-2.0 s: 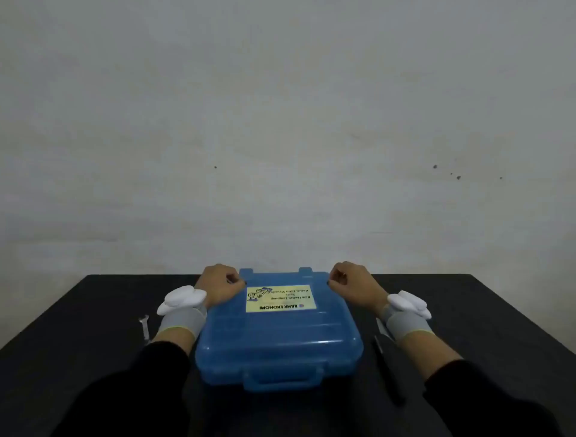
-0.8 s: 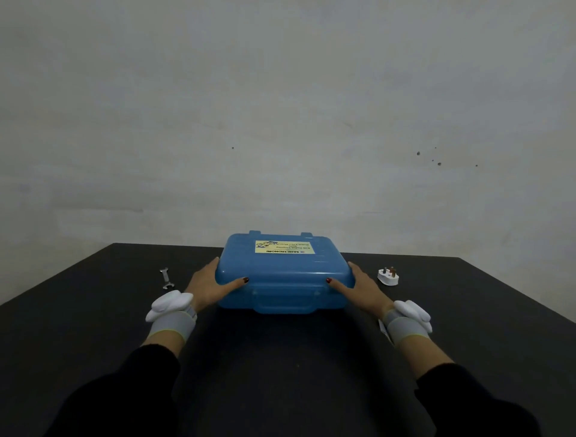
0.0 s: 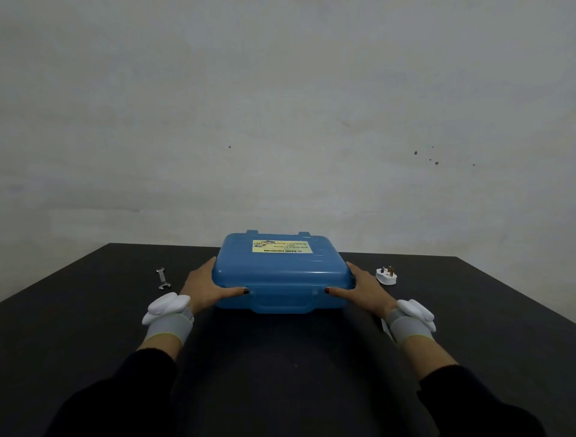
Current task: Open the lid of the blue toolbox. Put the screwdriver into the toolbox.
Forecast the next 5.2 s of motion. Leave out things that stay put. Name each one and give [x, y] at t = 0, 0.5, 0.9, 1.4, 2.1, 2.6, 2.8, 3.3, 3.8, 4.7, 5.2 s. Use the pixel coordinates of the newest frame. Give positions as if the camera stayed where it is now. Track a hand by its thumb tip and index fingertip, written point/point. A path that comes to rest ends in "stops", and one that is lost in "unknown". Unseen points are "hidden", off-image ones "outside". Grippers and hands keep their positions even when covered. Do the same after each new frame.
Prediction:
blue toolbox lid: [282, 260] [281, 260] [282, 250] [282, 222] [281, 203] [281, 200] [280, 199] [278, 201] stops
black-handled screwdriver: [377, 314] [377, 314] [377, 314] [377, 314] [377, 314] [377, 314] [377, 314] [377, 314] [377, 314] [377, 314] [372, 301]
left hand: [247, 291]/[231, 261] [241, 288]/[219, 257] [241, 272]/[221, 247] [239, 219]/[223, 213] [223, 197]/[217, 185] [234, 210]/[219, 185] [234, 219]/[221, 195] [234, 233]/[224, 215] [232, 238]/[226, 227] [224, 258]/[220, 254] [232, 276]/[221, 258]
right hand: [327, 289]/[337, 264] [326, 289]/[341, 261] [327, 273]/[343, 250] [332, 227]/[343, 221] [330, 202]/[343, 189] [318, 215]/[338, 196] [316, 224]/[333, 204] [315, 235]/[325, 222] [321, 240]/[327, 235] [352, 258]/[356, 261] [363, 288]/[374, 288]

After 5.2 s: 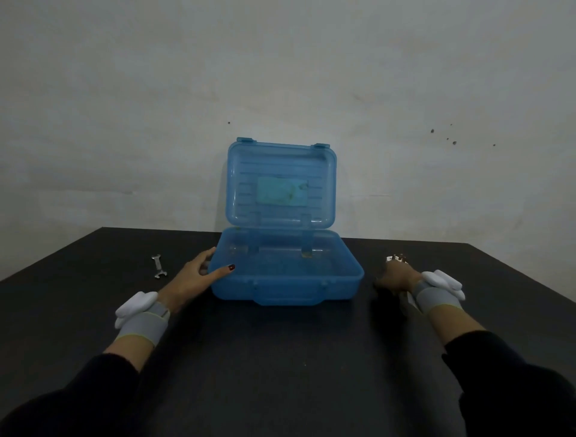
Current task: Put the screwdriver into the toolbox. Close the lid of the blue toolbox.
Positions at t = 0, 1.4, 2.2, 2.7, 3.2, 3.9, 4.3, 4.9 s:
black-handled screwdriver: [383, 291] [307, 256] [291, 272] stops
left hand: [233, 266]/[221, 245] [234, 276]/[217, 247] [234, 277]/[217, 248] [225, 269]/[217, 247] [217, 255]/[225, 245] [220, 248]/[228, 238] [222, 250]/[228, 241] [217, 229]/[218, 221]
right hand: [375, 278]/[386, 277] [308, 257]/[303, 253] [293, 270]/[288, 265] [322, 243]/[323, 242] [335, 227]/[341, 220] [328, 199]/[339, 197] [328, 189]/[335, 190] [331, 160]/[337, 171]

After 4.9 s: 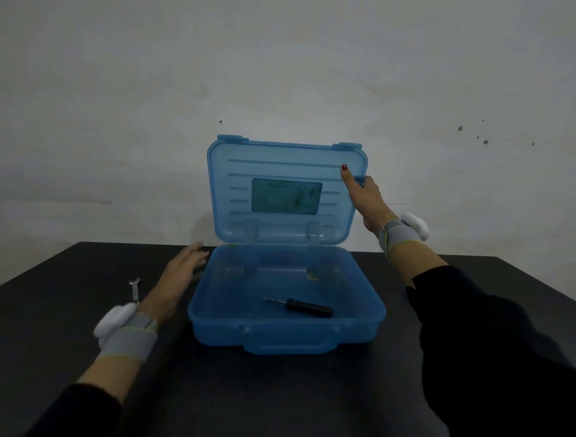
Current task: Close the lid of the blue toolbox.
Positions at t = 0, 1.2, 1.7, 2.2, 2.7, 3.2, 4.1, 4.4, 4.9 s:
blue toolbox lid: [286, 192] [289, 209] [289, 223] [290, 254] [289, 274] [287, 279] stops
left hand: [204, 252]/[206, 240] [227, 188]/[209, 192] [230, 213]/[209, 215] [236, 263]/[205, 241] [239, 300]/[204, 260] [238, 308]/[206, 262] [206, 306]/[201, 270] [206, 306]/[201, 269] [213, 309]/[202, 270]
right hand: [342, 166]/[348, 178] [351, 184]/[364, 192] [352, 222]/[369, 217] [352, 265]/[375, 241] [349, 302]/[372, 260] [345, 311]/[363, 269] [371, 309]/[371, 276] [372, 308]/[371, 274] [366, 312]/[368, 277]

